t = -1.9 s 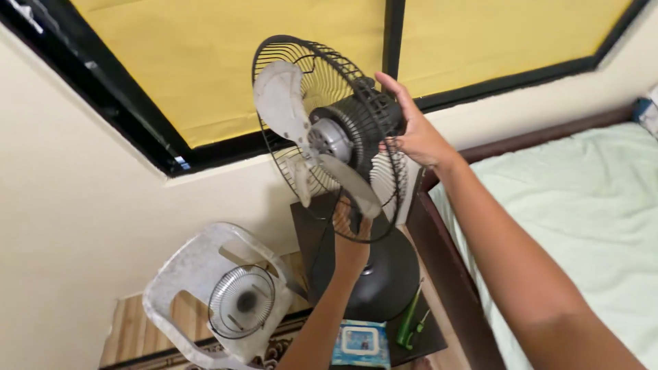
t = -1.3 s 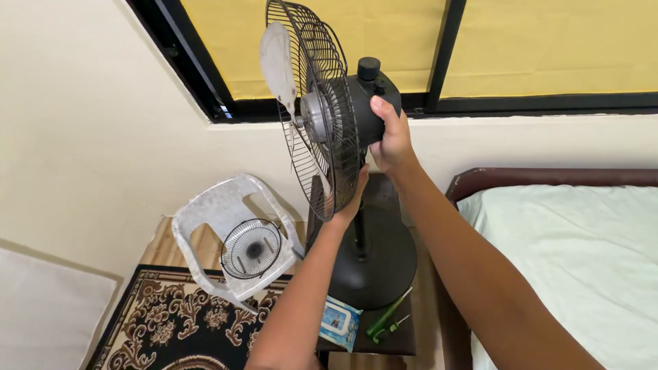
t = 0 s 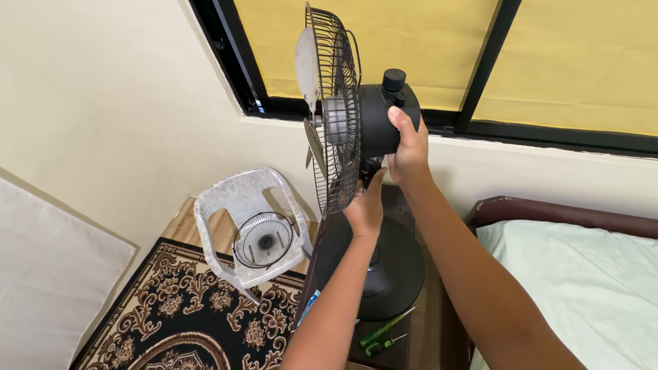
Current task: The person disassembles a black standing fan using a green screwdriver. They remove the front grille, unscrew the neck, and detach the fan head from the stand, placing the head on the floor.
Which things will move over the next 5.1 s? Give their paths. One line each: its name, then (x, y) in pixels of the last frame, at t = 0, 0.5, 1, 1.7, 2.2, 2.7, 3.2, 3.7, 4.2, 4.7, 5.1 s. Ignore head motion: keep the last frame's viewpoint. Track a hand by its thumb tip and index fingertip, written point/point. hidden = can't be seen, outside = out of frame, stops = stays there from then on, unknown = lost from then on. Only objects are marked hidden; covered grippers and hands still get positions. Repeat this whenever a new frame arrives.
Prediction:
black standing fan: (362, 125) (356, 128) (359, 129) (364, 124) (354, 125) (361, 125) (362, 127) (356, 121) (350, 119) (347, 109) (350, 116)
left hand: (384, 171)/(372, 165) (379, 171)/(369, 165) (381, 176)/(367, 166) (382, 170)/(371, 159) (379, 171)/(354, 159) (378, 170)/(367, 161) (380, 171)/(356, 159) (369, 174)/(345, 155) (367, 174)/(344, 154) (364, 158)/(342, 138) (373, 157)/(354, 142)
right hand: (395, 111)/(390, 100) (385, 104)/(383, 92) (394, 112)/(393, 94) (401, 108)/(400, 88) (383, 96)/(385, 85) (396, 108)/(397, 88) (398, 117)/(402, 91) (372, 168)/(363, 155) (380, 143)/(391, 78) (363, 124)/(392, 66) (376, 117)/(399, 80)

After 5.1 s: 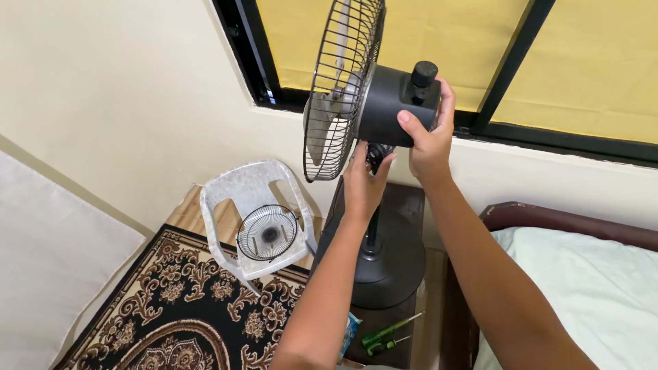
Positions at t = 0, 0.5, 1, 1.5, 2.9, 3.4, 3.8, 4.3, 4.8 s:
right hand: (403, 115)/(430, 77) (398, 91)/(423, 68) (397, 97)/(422, 71) (396, 98)/(423, 71) (392, 138)/(436, 57) (388, 142)/(385, 134) (391, 141)/(390, 125) (395, 126)/(424, 71) (438, 98)/(430, 74)

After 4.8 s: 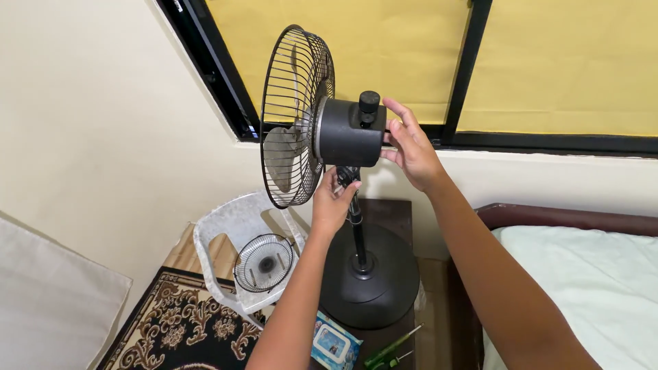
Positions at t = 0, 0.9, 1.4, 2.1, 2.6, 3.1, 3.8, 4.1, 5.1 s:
left hand: (358, 182)/(346, 165) (353, 181)/(338, 170) (351, 184)/(334, 172) (353, 180)/(332, 169) (350, 180)/(331, 169) (346, 180)/(327, 167) (345, 179)/(331, 163) (346, 180)/(332, 165) (352, 178)/(343, 168)
right hand: (390, 122)/(384, 100) (349, 167)/(346, 156) (348, 169)/(352, 147) (350, 172)/(351, 165) (352, 160)/(364, 109) (350, 161)/(367, 112) (349, 157)/(372, 111) (363, 149)/(382, 107) (358, 178)/(346, 174)

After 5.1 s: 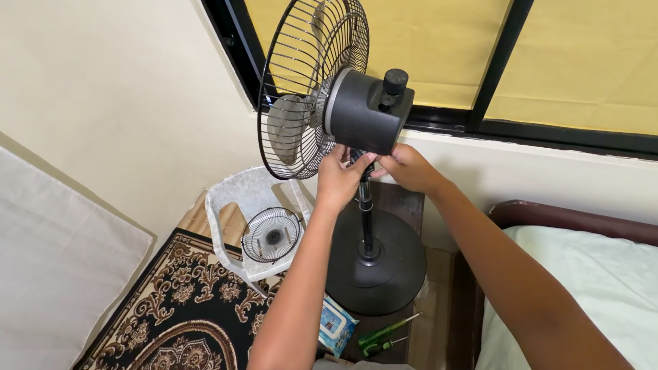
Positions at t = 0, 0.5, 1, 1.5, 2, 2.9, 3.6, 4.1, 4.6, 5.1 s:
black standing fan: (343, 117) (359, 111) (366, 147) (382, 97) (367, 111) (344, 113) (341, 113) (346, 110) (346, 115) (341, 116)
short green and black screwdriver: (381, 346) (381, 346) (381, 346) (380, 330) (410, 249) (392, 206) (396, 202) (394, 189) (394, 193) (393, 201)
left hand: (372, 155)/(362, 144) (368, 158)/(352, 141) (377, 172)/(373, 166) (366, 145)/(374, 142) (354, 144)/(376, 138) (344, 141)/(367, 143) (342, 144)/(364, 144) (346, 142)/(365, 138) (339, 137)/(368, 152) (339, 139)/(366, 151)
right hand: (378, 156)/(364, 152) (388, 168)/(391, 156) (392, 308)/(393, 314) (382, 320)/(394, 331) (416, 261)/(415, 253) (395, 213)/(395, 211) (405, 198)/(387, 204) (395, 200)/(393, 179) (390, 195)/(381, 187) (400, 190)/(396, 185)

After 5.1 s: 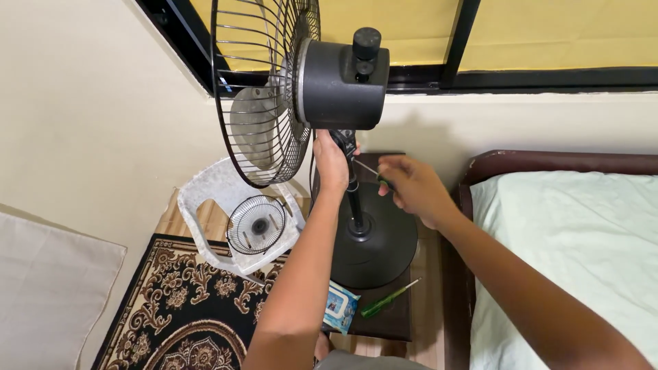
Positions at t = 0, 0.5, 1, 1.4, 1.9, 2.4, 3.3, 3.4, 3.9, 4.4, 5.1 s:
short green and black screwdriver: (383, 180) (386, 175) (393, 178) (386, 173) (397, 177) (387, 168) (389, 173) (393, 181) (387, 175) (393, 180) (386, 174)
left hand: (319, 118)/(349, 128) (321, 118)/(353, 127) (321, 117)/(350, 125) (323, 116)/(351, 118) (323, 116)/(342, 115) (320, 112)/(350, 123) (321, 119)/(351, 126) (322, 119)/(351, 126) (321, 117)/(351, 132) (323, 116)/(352, 130) (323, 116)/(354, 127)
right hand: (390, 167)/(384, 162) (385, 169)/(382, 169) (385, 163)/(373, 170) (379, 172)/(378, 162) (384, 160)/(371, 165) (375, 166)/(372, 151) (383, 174)/(383, 154) (392, 164)/(385, 162) (387, 173)/(382, 169) (389, 165)/(376, 179) (383, 175)/(378, 153)

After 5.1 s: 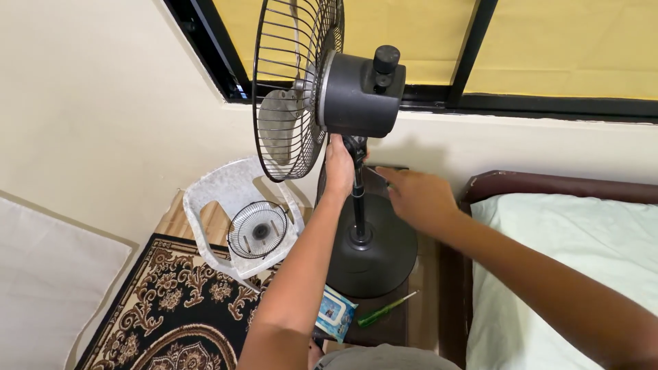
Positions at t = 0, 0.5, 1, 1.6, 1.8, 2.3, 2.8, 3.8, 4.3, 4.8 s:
right hand: (388, 184)/(384, 163) (387, 179)/(370, 185) (385, 185)/(382, 168) (387, 189)/(383, 174) (391, 194)/(379, 171) (388, 178)/(377, 188) (384, 189)/(393, 161) (390, 186)/(394, 170) (392, 181)/(391, 171) (395, 174)/(395, 179)

